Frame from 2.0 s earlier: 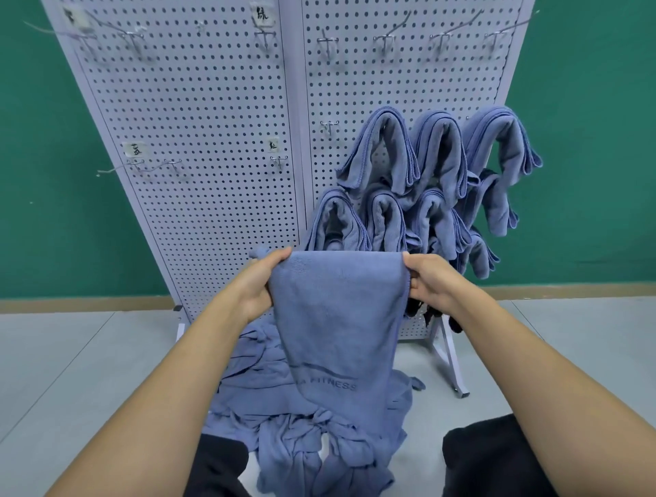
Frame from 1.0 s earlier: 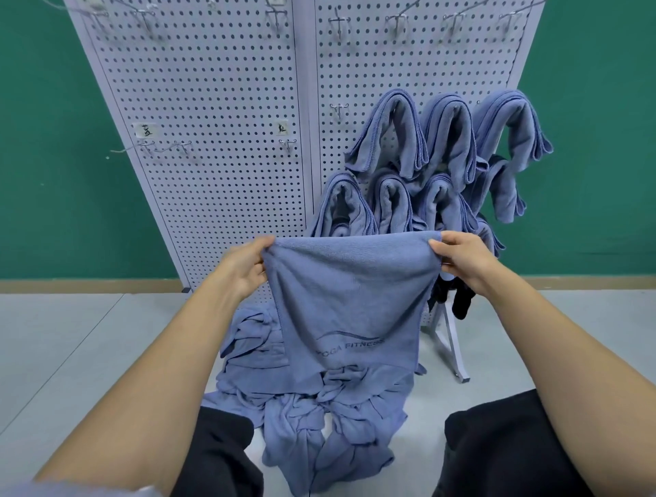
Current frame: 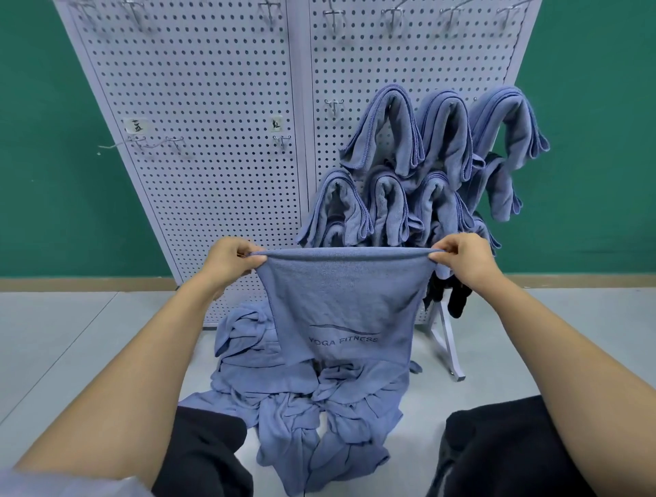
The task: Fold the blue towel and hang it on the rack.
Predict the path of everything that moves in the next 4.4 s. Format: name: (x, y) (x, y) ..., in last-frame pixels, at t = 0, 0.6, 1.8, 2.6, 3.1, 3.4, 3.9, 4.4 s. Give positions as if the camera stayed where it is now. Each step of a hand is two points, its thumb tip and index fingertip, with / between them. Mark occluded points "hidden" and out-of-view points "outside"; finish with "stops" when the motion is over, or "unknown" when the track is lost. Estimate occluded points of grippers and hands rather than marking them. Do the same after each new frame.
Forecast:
blue towel: (343, 303) (343, 309) (347, 292) (364, 229) (383, 239) (372, 215) (370, 202) (378, 203)
left hand: (263, 257)/(263, 260) (279, 233)/(278, 236) (339, 238)/(351, 232) (321, 273)/(335, 306) (306, 228)/(304, 239) (275, 200)/(282, 202) (263, 166)/(270, 194) (310, 251)/(297, 237)
right hand: (432, 254)/(434, 254) (401, 235)/(406, 238) (353, 259)/(358, 245) (383, 134)/(406, 157) (473, 198)/(481, 219) (467, 197)/(472, 205) (482, 169)/(466, 182) (437, 111)/(441, 110)

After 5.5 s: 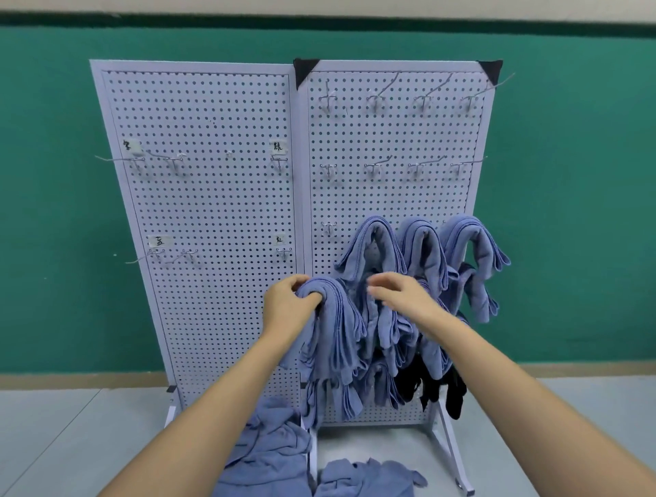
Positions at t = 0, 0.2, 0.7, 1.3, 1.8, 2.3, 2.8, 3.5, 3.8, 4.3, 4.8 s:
blue towel: (328, 313) (327, 286) (326, 223) (327, 233) (328, 247) stops
blue towel: hidden hidden hidden hidden hidden outside outside (352, 491) (369, 418) (327, 405) (331, 374)
left hand: (316, 292)/(317, 282) (320, 273)/(319, 265) (298, 227)/(308, 212) (316, 253)/(315, 228) (308, 280)/(303, 267) (310, 439)/(316, 442) outside (332, 492)/(326, 494) (329, 387)/(322, 404) (336, 369)/(342, 379) (308, 322)/(327, 324)
right hand: (366, 289)/(365, 281) (329, 311)/(338, 267) (357, 230)/(346, 221) (343, 253)/(344, 236) (348, 287)/(356, 264) (360, 446)/(363, 450) outside (356, 440)/(354, 443) (368, 347)/(367, 351) (373, 293)/(367, 289) (357, 360)/(356, 384)

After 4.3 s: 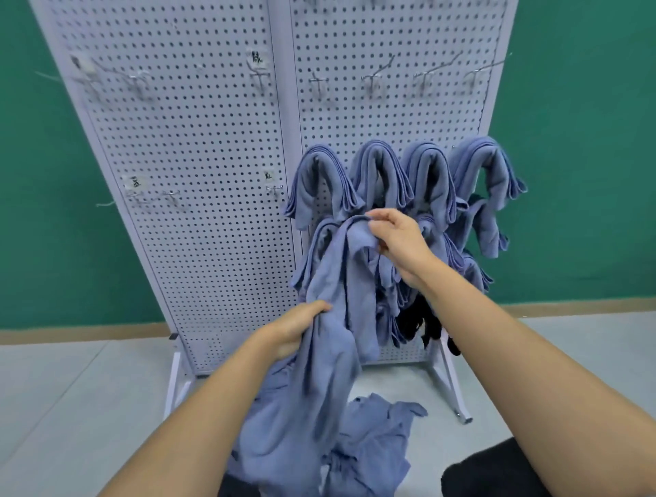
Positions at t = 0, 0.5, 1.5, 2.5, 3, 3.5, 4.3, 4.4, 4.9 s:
blue towel: (326, 343) (330, 313) (337, 340) (337, 339) (331, 341) (328, 332) (339, 351) (341, 351) (343, 325)
left hand: (333, 306)/(341, 317) (301, 258)/(323, 259) (268, 293)/(278, 296) (262, 295)/(264, 286) (247, 302)/(247, 311) (245, 289)/(248, 292) (334, 284)/(339, 288) (339, 280)/(340, 286) (335, 282)/(350, 279)
right hand: (372, 224)/(365, 220) (357, 298)/(356, 321) (406, 271)/(394, 274) (409, 287)/(407, 276) (416, 297)/(411, 293) (412, 275)/(403, 275) (341, 280)/(340, 287) (348, 280)/(337, 284) (352, 305)/(354, 287)

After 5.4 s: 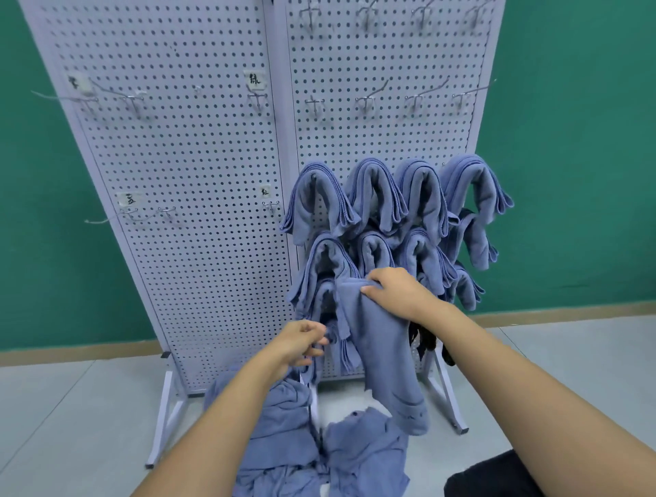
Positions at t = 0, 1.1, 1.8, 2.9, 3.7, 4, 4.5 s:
blue towel: (383, 346) (384, 258) (401, 259) (474, 181) (526, 59) (501, 64) (487, 98)
left hand: (322, 326)/(327, 330) (290, 252)/(301, 242) (328, 264)/(306, 265) (429, 170)/(433, 163) (497, 56)/(514, 42) (476, 70)/(488, 57) (477, 122)/(465, 111)
right hand: (363, 284)/(381, 294) (483, 255)/(472, 249) (479, 220)/(487, 214) (522, 171)/(514, 175) (551, 71)/(545, 45) (521, 72)/(516, 53) (500, 129)/(504, 104)

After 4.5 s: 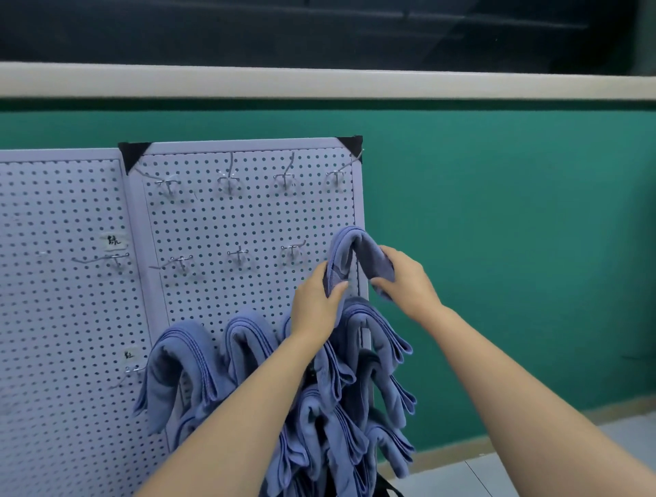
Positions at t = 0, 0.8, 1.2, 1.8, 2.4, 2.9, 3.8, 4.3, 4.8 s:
blue towel: (355, 251) (352, 266) stops
left hand: (345, 277)/(336, 263) outside outside outside outside outside outside outside outside
right hand: (374, 279)/(375, 253) outside outside outside outside outside outside outside outside

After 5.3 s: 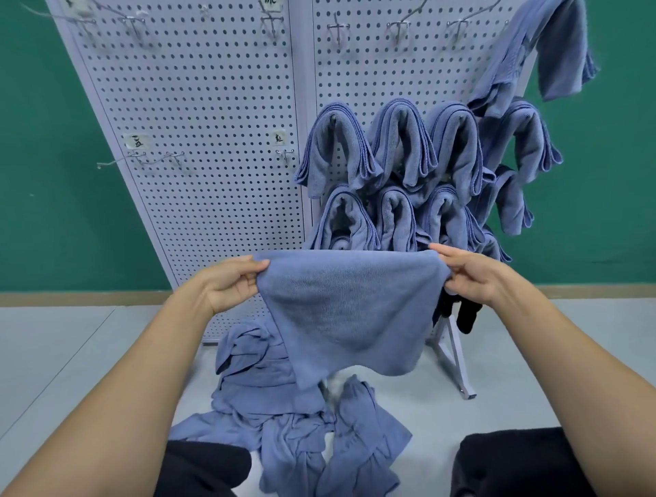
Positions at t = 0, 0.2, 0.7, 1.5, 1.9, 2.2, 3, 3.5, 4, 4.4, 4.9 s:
blue towel: (351, 309) (346, 316) (343, 314) (331, 310) (336, 330) (350, 326) (352, 323) (370, 330) (372, 276) (403, 231) (390, 241)
left hand: (268, 266)/(277, 261) (269, 261)/(274, 257) (267, 265)/(267, 251) (242, 252)/(245, 256) (309, 254)/(312, 254) (337, 253)/(340, 253) (334, 246)/(353, 253) (347, 278)/(351, 265) (330, 329)/(334, 351) (322, 290)/(320, 294) (268, 223)/(277, 224)
right hand: (434, 260)/(424, 244) (434, 257)/(428, 249) (425, 259)/(423, 246) (424, 245)/(422, 249) (364, 256)/(365, 256) (346, 256)/(348, 255) (367, 275)/(368, 273) (365, 283)/(378, 283) (364, 182)/(384, 193) (480, 122)/(470, 141) (508, 214)/(503, 226)

